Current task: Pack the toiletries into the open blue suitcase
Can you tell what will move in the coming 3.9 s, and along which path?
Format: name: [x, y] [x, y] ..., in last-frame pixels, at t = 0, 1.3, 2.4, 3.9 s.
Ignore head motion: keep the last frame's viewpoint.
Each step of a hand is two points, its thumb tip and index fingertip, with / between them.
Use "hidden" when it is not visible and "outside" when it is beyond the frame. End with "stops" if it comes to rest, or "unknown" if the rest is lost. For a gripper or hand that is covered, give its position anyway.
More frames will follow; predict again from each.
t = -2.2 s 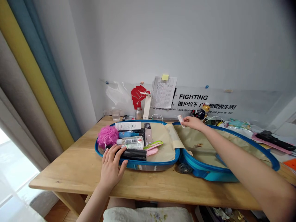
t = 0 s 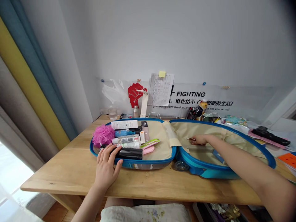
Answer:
tiny amber bottle: [191, 140] [146, 133] [147, 136] [148, 137]
right hand: [190, 143]/[193, 145] [143, 132]/[147, 132] [143, 132]/[146, 133] [146, 133]/[145, 131]

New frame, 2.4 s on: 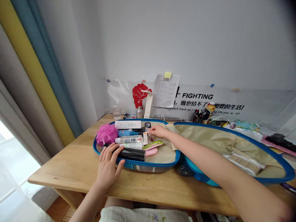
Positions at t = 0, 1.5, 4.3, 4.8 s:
pack of cotton swabs: [245, 163] [245, 163] [256, 168] [247, 165]
right hand: [146, 133]/[149, 134] [149, 134]/[148, 132] [230, 160]/[225, 151] [235, 163]/[225, 155]

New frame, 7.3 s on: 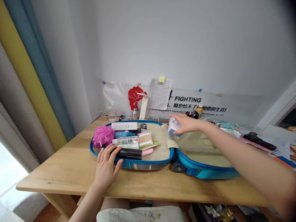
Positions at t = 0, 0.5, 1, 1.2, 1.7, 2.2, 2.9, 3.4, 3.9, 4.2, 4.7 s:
open blue suitcase: [175, 149] [175, 149] [175, 149] [175, 149] [172, 149] [151, 146] [138, 147] stops
white and blue box: [174, 126] [142, 139] [144, 139] [144, 139] [144, 139] [144, 139] [109, 136] [109, 131] [112, 131] [140, 123] [190, 152]
left hand: [120, 158]/[120, 147] [119, 157]/[120, 147] [119, 158]/[121, 145] [126, 158]/[127, 145] [148, 161]/[149, 159] [115, 159]/[118, 158] [106, 136]/[104, 134] [113, 134]/[102, 130] [113, 131]/[105, 122] [141, 127]/[135, 114] [188, 159]/[187, 143]
right hand: [174, 132]/[170, 116] [144, 151]/[134, 131] [166, 139]/[162, 128] [209, 157]/[201, 150] [213, 170]/[212, 168] [182, 165]/[182, 166] [203, 154]/[196, 146] [219, 154]/[207, 143] [214, 160]/[207, 146] [215, 160]/[208, 147] [214, 160]/[207, 149]

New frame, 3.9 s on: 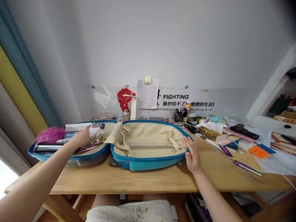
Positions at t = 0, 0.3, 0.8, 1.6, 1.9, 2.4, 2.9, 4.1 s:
white and blue box: [95, 132] [119, 123] [168, 146] [168, 149] stops
long white carton: [78, 127] [78, 127] [78, 127] [78, 127] [78, 127] [77, 123] [85, 119] [149, 148]
left hand: [96, 133]/[89, 125] [119, 127]/[115, 115] [165, 153]/[167, 139] [155, 130]/[157, 127] [100, 120]/[99, 116] [86, 129]/[90, 122] [86, 124]/[90, 115] [147, 152]/[153, 142]

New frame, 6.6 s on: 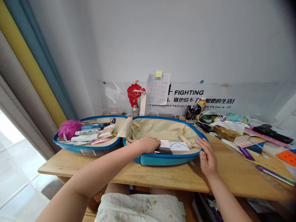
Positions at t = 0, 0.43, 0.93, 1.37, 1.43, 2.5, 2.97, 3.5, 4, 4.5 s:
pack of cotton swabs: [107, 131] [107, 131] [107, 130] [108, 129] [108, 129] [156, 140] [184, 146] [183, 146] [180, 147] [180, 147]
left hand: [155, 154]/[159, 148] [145, 153]/[147, 148] [123, 123]/[120, 122] [115, 129]/[107, 126] [115, 130]/[107, 126] unknown
right hand: [201, 151]/[195, 142] [201, 151]/[195, 142] [200, 151]/[195, 142] [201, 151]/[194, 142] [201, 151]/[195, 142] [201, 151]/[195, 143] [195, 155]/[190, 144] stops

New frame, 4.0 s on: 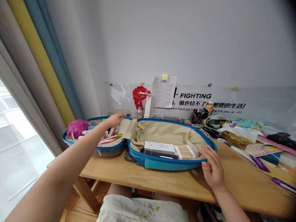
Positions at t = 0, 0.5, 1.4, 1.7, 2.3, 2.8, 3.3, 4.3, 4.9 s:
clear bottle with white cap: [97, 132] [99, 131] [130, 116] [159, 132] [155, 140] [151, 139] stops
white tube with green print: [91, 139] [91, 139] [91, 139] [91, 139] [91, 139] [94, 138] [96, 137] [156, 118] [156, 130]
left hand: [123, 118]/[126, 117] [100, 129]/[98, 127] [130, 120]/[130, 115] [158, 136]/[158, 131] [155, 141]/[154, 139] [135, 119]/[134, 120] [99, 137]/[98, 135] [147, 114]/[144, 111] [152, 126]/[150, 127]

